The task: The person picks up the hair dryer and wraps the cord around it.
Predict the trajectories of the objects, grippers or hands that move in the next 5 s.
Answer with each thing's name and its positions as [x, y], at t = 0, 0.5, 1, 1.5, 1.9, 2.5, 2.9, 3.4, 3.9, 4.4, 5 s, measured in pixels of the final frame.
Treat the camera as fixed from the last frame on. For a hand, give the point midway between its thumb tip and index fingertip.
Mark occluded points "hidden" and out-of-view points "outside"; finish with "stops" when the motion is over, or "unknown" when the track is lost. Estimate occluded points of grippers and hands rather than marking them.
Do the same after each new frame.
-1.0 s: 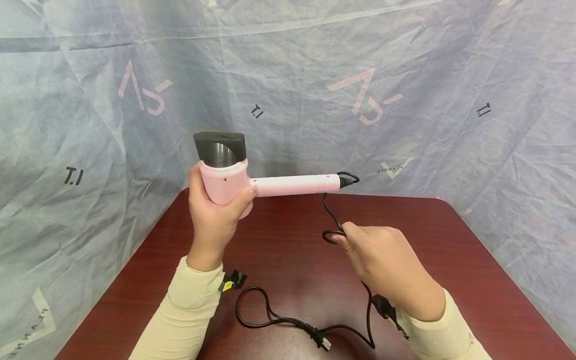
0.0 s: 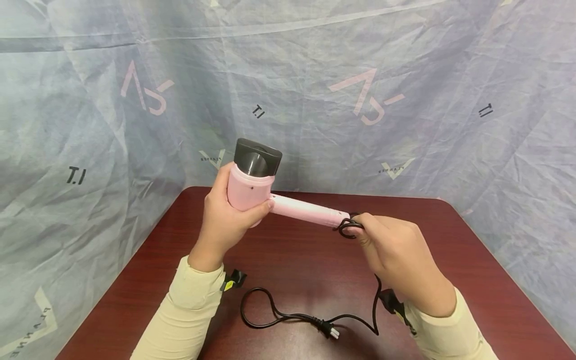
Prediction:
pink hair dryer with black cord: [280, 205] [283, 211] [286, 220] [285, 222] [286, 223] [285, 225] [285, 224] [282, 216] [278, 209] [276, 202] [277, 201]
left hand: [259, 183] [265, 189] [270, 196] [271, 198] [271, 199] [271, 201] [269, 198] [265, 190] [259, 184] [256, 180] [257, 180]
right hand: [349, 231] [355, 226] [359, 223] [359, 222] [358, 222] [356, 223] [354, 222] [352, 225] [350, 228] [354, 230] [348, 231]

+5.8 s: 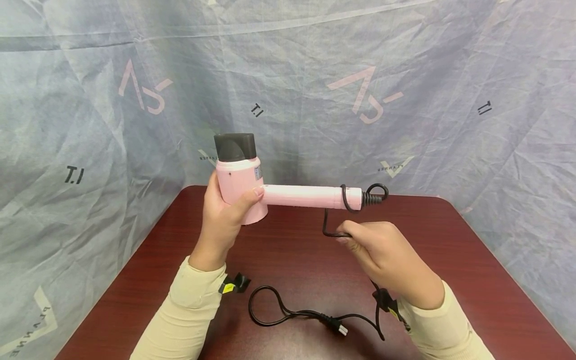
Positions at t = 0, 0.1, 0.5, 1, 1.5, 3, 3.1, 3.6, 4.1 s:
right hand: [338, 242] [339, 243] [341, 245] [345, 243] [347, 245] [349, 240] [349, 240] [355, 236] [361, 225]

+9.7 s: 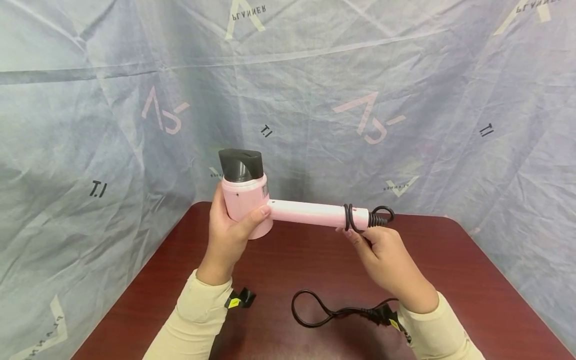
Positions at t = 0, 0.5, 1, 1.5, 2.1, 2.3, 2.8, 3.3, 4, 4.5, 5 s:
left hand: [257, 191] [253, 191] [250, 188] [246, 187] [246, 186] [246, 186] [247, 187] stops
right hand: [344, 234] [338, 237] [337, 239] [336, 246] [340, 252] [340, 253] [338, 254] [340, 254] [342, 251] [345, 249] [348, 248]

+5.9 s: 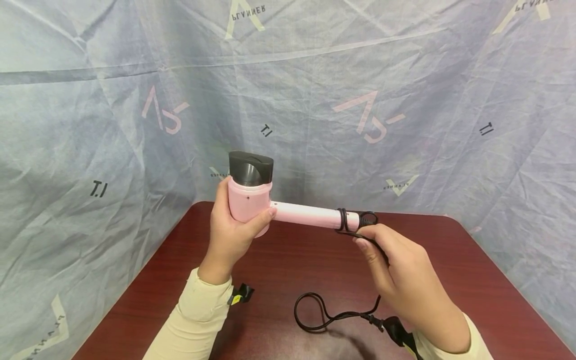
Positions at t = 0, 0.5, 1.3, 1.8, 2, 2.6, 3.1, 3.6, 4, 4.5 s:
pink hair dryer with black cord: [283, 212] [285, 215] [288, 220] [289, 223] [289, 225] [289, 227] stops
left hand: [259, 194] [263, 197] [267, 199] [269, 202] [269, 203] [269, 205] stops
right hand: [358, 242] [359, 238] [364, 234] [366, 230] [368, 230] stops

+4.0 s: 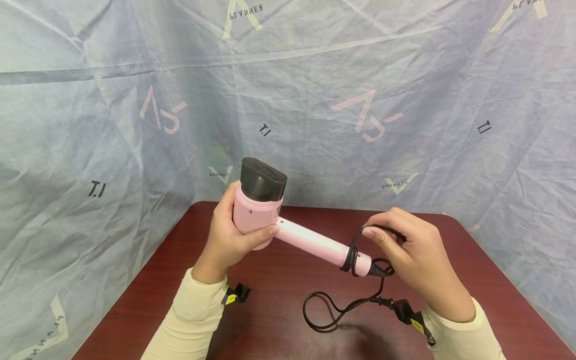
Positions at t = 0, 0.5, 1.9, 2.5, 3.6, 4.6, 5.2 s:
pink hair dryer with black cord: [285, 230] [285, 230] [281, 225] [278, 221] [273, 210] stops
left hand: [267, 207] [267, 209] [260, 201] [256, 198] [250, 191] stops
right hand: [366, 233] [366, 233] [356, 231] [351, 234] [337, 244] [342, 255] [343, 261]

